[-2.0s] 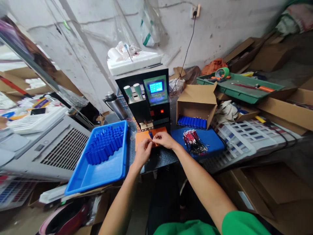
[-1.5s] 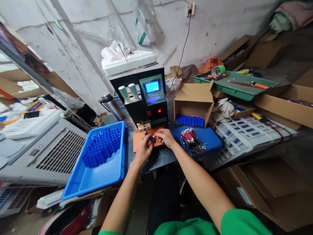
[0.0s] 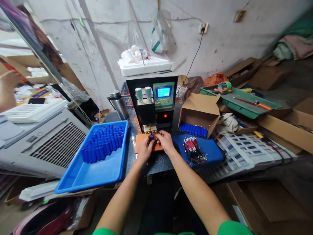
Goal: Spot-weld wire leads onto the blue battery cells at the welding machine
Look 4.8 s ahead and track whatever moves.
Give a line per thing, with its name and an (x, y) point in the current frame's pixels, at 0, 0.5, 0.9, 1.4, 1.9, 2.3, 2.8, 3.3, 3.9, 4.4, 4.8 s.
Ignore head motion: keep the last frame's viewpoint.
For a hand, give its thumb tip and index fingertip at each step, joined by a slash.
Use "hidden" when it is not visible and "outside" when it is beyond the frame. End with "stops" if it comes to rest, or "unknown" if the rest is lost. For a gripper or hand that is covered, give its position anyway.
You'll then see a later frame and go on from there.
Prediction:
blue battery cell: (151, 138) (151, 138) (151, 138) (151, 138) (151, 138) (154, 138) (191, 129) (206, 125) stops
thin wire lead: (155, 135) (153, 135) (153, 135) (153, 136) (153, 136) (154, 137) (190, 125) (207, 122) stops
right hand: (156, 134)/(156, 136) (153, 134)/(154, 136) (153, 134)/(154, 136) (153, 135)/(154, 137) (154, 137)/(153, 138) (152, 138)/(154, 140) (189, 129)/(188, 123) (204, 130)/(205, 126) (206, 130)/(206, 125) (206, 130)/(205, 127) (204, 130)/(203, 128)

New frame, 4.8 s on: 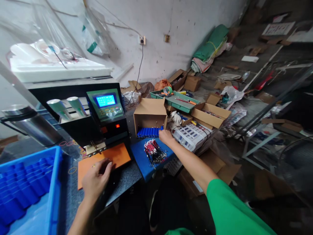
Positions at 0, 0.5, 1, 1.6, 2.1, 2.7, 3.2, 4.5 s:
blue battery cell: (161, 129) (161, 129) (161, 138) stops
thin wire lead: hidden hidden hidden hidden (147, 145) (149, 142) (147, 136) (143, 139)
right hand: (161, 134)/(161, 132) (163, 134)/(161, 131) (156, 141)/(155, 140) (146, 152)/(146, 153) (146, 139)/(148, 140) (149, 138)/(150, 138) (146, 133)/(147, 134) (142, 135)/(144, 136)

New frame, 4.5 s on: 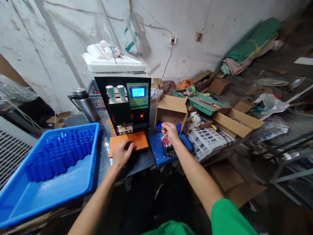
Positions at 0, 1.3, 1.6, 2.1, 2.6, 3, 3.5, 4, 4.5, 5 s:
blue battery cell: hidden hidden hidden (60, 175) (78, 175) (81, 172) (115, 145) (128, 141) stops
thin wire lead: (162, 129) (129, 153) (132, 151) (136, 151) (135, 149) (136, 148) (136, 145) (136, 141) (131, 138) (130, 138)
left hand: (134, 144)/(133, 141) (128, 155)/(129, 159) (99, 162)/(100, 160) (65, 178)/(64, 172) (86, 171)/(83, 175) (85, 174)/(83, 174) (119, 147)/(117, 144) (132, 143)/(131, 140) stops
right hand: (161, 125)/(163, 126) (128, 154)/(130, 155) (133, 152)/(136, 153) (136, 150)/(140, 151) (138, 147)/(141, 148) (138, 146)/(141, 148) (138, 144)/(141, 145) (137, 138)/(139, 140) (130, 136)/(131, 139) (131, 137)/(131, 139)

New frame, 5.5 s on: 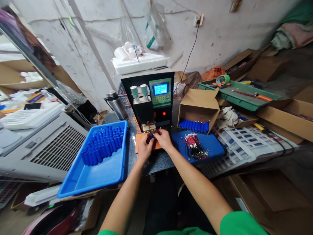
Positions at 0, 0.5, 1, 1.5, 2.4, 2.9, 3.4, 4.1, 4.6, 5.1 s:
thin wire lead: (154, 133) (153, 134) (156, 137) (157, 138) (155, 142) (160, 137) (158, 136) (158, 134) (154, 133) (153, 133)
left hand: (153, 138)/(154, 133) (154, 138)/(154, 133) (154, 138)/(153, 136) (151, 144)/(151, 142) (154, 144)/(155, 144) (154, 147)/(157, 138) (151, 140)/(150, 136) (154, 137)/(154, 136) stops
right hand: (153, 132)/(154, 134) (154, 134)/(154, 134) (156, 136)/(158, 139) (158, 135)/(160, 139) (155, 141)/(155, 142) (161, 135)/(162, 137) (161, 134)/(162, 136) (160, 133)/(160, 134) (156, 132)/(155, 134) (155, 132)/(155, 134)

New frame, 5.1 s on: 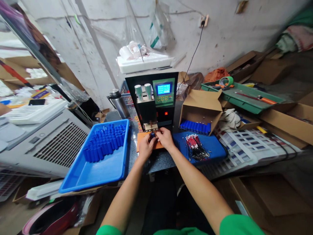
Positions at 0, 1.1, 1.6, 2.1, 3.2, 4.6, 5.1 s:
blue battery cell: (152, 135) (152, 135) (152, 136) (152, 135) (207, 121) (210, 129) (210, 129)
thin wire lead: (155, 133) (154, 133) (154, 133) (154, 133) (206, 118) hidden hidden
right hand: (157, 132)/(157, 133) (155, 132)/(156, 134) (155, 132)/(156, 134) (154, 136)/(153, 136) (203, 123)/(204, 118) (185, 135)/(184, 135) (184, 128)/(183, 130)

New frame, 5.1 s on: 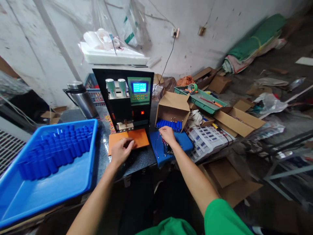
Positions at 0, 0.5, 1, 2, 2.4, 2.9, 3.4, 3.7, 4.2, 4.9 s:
blue battery cell: hidden hidden hidden hidden hidden (46, 171) (112, 144) (128, 139) stops
thin wire lead: (158, 136) (144, 140) (136, 146) (129, 151) (132, 149) (132, 148) (135, 142) (136, 140) (132, 135) (130, 135)
left hand: (133, 141)/(132, 140) (143, 147)/(143, 146) (134, 151)/(134, 148) (128, 153)/(128, 158) (73, 164)/(69, 158) (55, 177)/(52, 168) (117, 145)/(113, 140) (133, 141)/(131, 141) (132, 141)/(132, 137) (131, 140)/(131, 137)
right hand: (160, 130)/(159, 131) (146, 132)/(147, 134) (139, 136)/(141, 138) (128, 153)/(130, 154) (133, 148)/(136, 149) (132, 148)/(135, 150) (138, 139)/(139, 142) (138, 138)/(139, 140) (134, 133)/(134, 135) (130, 134)/(130, 136)

